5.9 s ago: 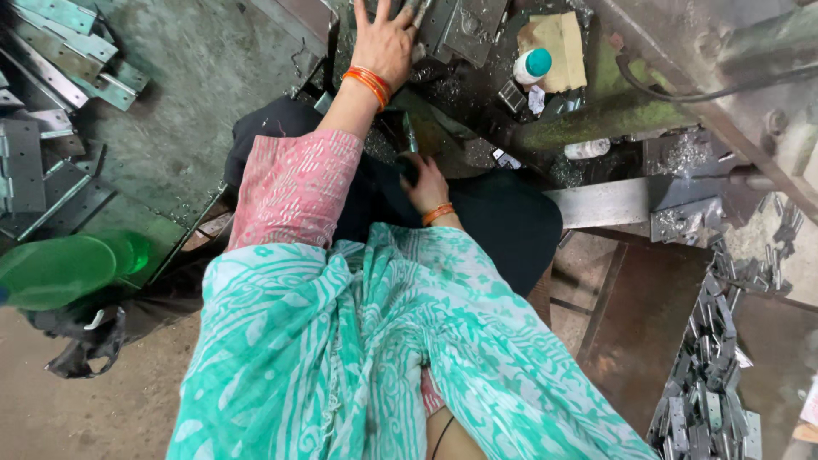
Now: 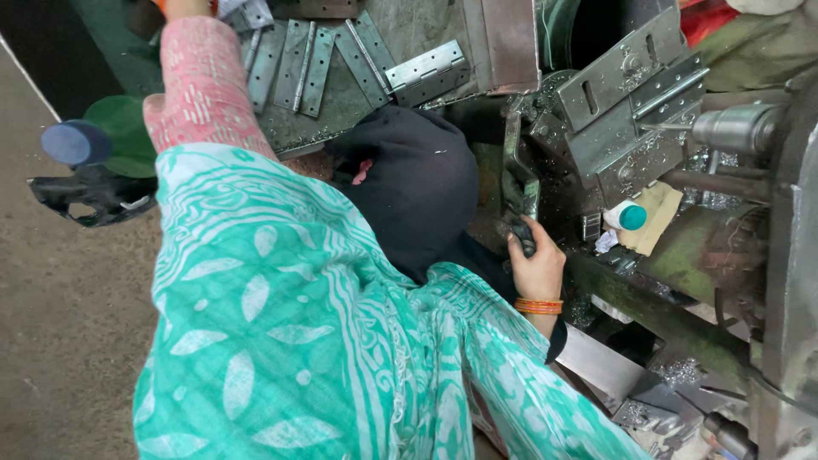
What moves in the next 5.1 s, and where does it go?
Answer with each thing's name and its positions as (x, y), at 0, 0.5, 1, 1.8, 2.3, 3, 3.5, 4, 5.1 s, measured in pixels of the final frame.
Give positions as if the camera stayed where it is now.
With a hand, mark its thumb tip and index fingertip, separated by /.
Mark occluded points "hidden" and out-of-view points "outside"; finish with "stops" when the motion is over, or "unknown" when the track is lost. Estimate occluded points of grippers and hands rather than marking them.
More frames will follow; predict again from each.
bent metal lever with black grip: (521, 192) (523, 177) (523, 172) (522, 159) (521, 149) (496, 165) (499, 165) (493, 175) (482, 189)
steel butt hinge: hidden hidden hidden (346, 42) outside (596, 78) (588, 82) (586, 91) (592, 107)
right hand: (511, 235)/(525, 215) (507, 219)/(521, 200) (506, 211)/(521, 193) (506, 194)/(521, 177) (500, 184)/(515, 168) (485, 189)/(498, 174) (472, 200)/(492, 184) (462, 215)/(483, 193) (452, 212)/(480, 197)

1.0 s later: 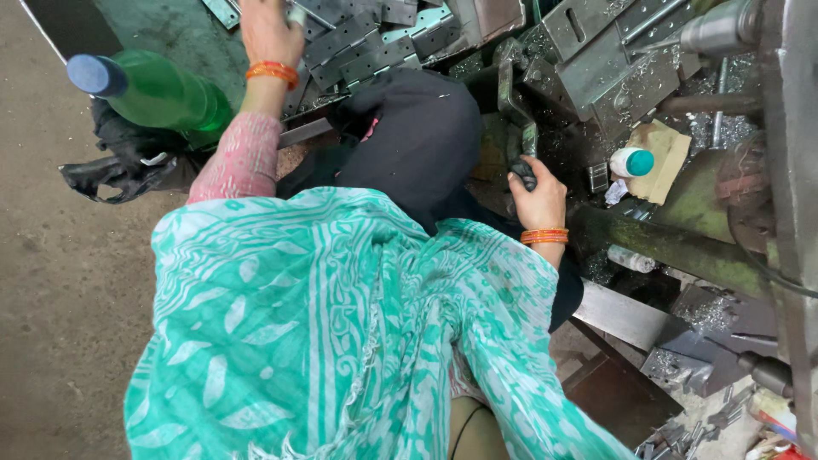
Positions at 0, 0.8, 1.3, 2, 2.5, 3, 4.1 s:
bent metal lever with black grip: (523, 132) (521, 120) (520, 110) (496, 129) (499, 132) (495, 143) (485, 158)
steel butt hinge: hidden (340, 26) outside (587, 31) (581, 39) (579, 48) (587, 64)
left hand: (297, 11)/outside (385, 79)/(390, 23) (361, 44)/outside (532, 102)/(564, 60) (532, 73)/(569, 59) (543, 69)/(560, 48) (573, 60)/(578, 54)
right hand: (510, 174)/(524, 156) (509, 158)/(523, 141) (502, 149)/(516, 133) (487, 156)/(500, 141) (476, 170)/(495, 152) (468, 186)/(487, 163) (458, 185)/(484, 168)

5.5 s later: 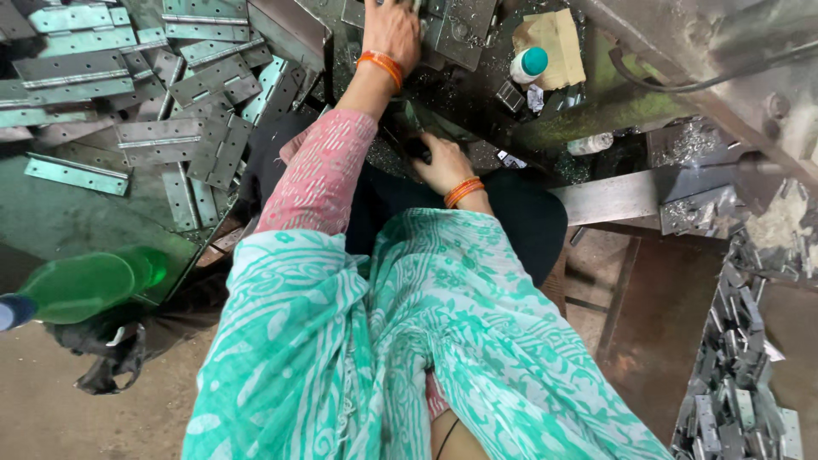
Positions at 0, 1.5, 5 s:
bent metal lever with black grip: (409, 121) (419, 124) (419, 104)
steel butt hinge: (427, 15) (430, 43) hidden
left hand: (410, 27)/(409, 20) (393, 27)/outside unknown
right hand: (416, 162)/(422, 137) (453, 78)/(459, 53) (435, 146)/(436, 122)

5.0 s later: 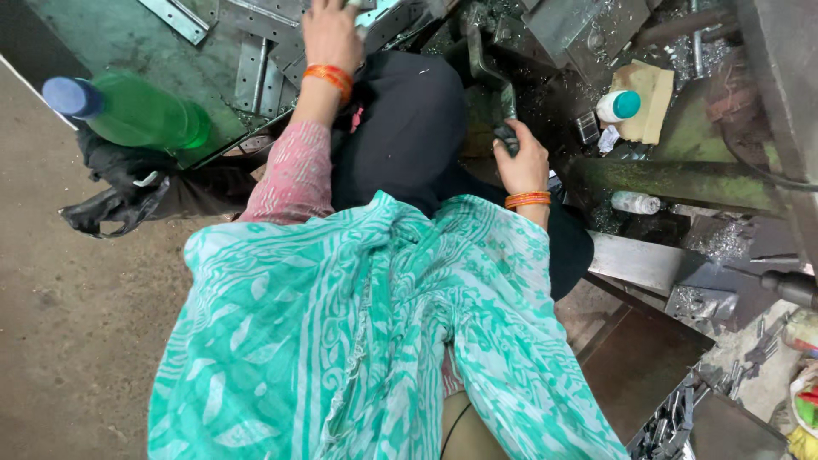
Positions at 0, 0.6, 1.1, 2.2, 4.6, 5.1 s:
bent metal lever with black grip: (504, 95) (498, 97) (489, 110) (491, 109) (486, 116) (473, 133)
steel butt hinge: hidden (311, 5) outside (547, 21) (552, 16) (559, 7)
right hand: (496, 141)/(508, 120) (487, 144)/(498, 122) (474, 146)/(490, 124) (476, 153)/(493, 130) (467, 157)/(485, 130) (449, 173)/(463, 148)

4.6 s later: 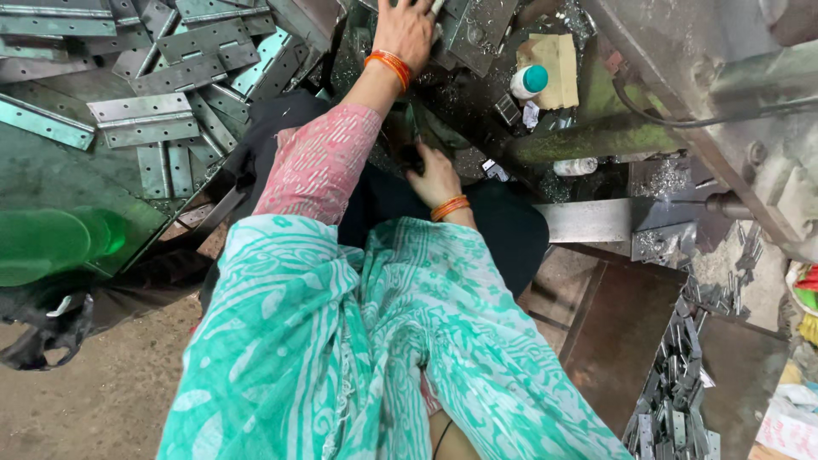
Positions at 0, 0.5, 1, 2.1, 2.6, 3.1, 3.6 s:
bent metal lever with black grip: (410, 125) (404, 144) (410, 116) (415, 118) (415, 118) (412, 107) (403, 136)
steel butt hinge: (441, 15) (445, 6) outside (429, 37) (447, 47) (431, 11) (433, 6)
right hand: (406, 168)/(415, 138) (395, 188)/(400, 160) (410, 160)/(419, 132) (422, 104)/(446, 70) (460, 79)/(473, 57) (416, 133)/(422, 107) (395, 180)/(404, 147)

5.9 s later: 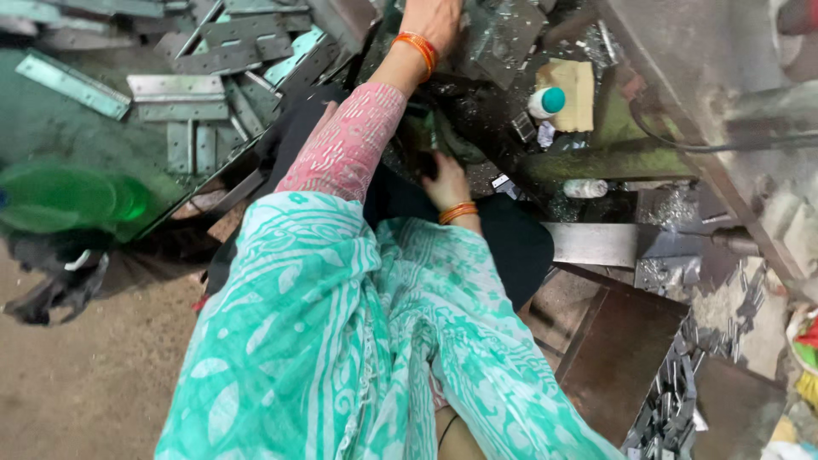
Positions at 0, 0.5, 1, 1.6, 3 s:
bent metal lever with black grip: (427, 129) (439, 103) (437, 104) (428, 112) (431, 130)
steel butt hinge: (176, 97) (190, 96) (204, 95) (448, 19) (466, 37)
right hand: (418, 169)/(429, 140) (452, 144)/(458, 126) (445, 147)/(451, 130) (428, 153)/(436, 134) (426, 170)/(437, 144)

